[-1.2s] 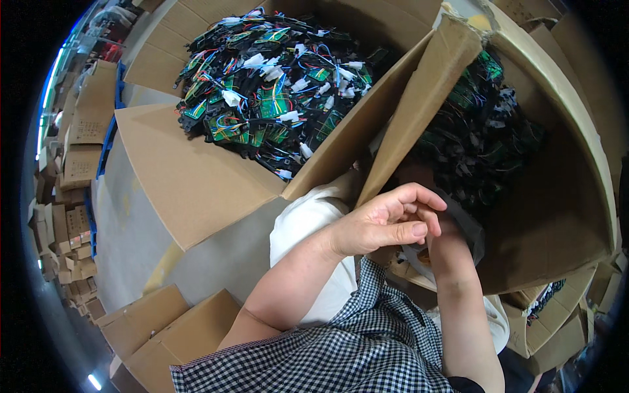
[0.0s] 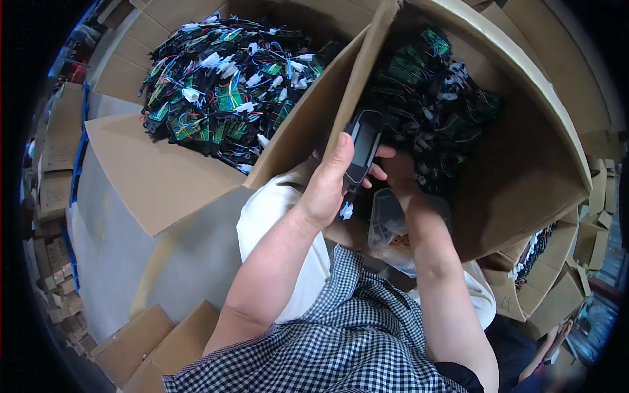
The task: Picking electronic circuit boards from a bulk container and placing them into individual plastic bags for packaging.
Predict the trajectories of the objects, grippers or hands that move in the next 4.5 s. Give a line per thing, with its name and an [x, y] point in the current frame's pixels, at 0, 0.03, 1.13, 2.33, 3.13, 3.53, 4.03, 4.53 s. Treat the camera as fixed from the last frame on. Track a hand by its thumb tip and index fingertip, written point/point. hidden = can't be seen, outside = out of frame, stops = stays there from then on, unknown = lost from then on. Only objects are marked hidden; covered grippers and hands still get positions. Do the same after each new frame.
black display module with wires: [363, 145] [361, 147] [362, 171] [398, 260] [407, 275] [417, 300] [398, 286] hidden
green circuit board module with wires: hidden hidden [378, 179] [402, 256] [412, 275] [421, 295] [399, 283] hidden
left hand: [338, 132]/[377, 131] [337, 132]/[375, 132] [387, 207]/[396, 188] [405, 280]/[405, 268] [409, 292]/[412, 276] [395, 300]/[404, 286] [377, 299]/[379, 267] [333, 161]/[368, 152]
right hand: [383, 160]/[381, 154] [387, 157]/[385, 150] [383, 243]/[384, 232] [417, 260]/[416, 252] [473, 314]/[478, 283] [427, 260]/[420, 235] [437, 293]/[440, 265] [425, 190]/[428, 177]

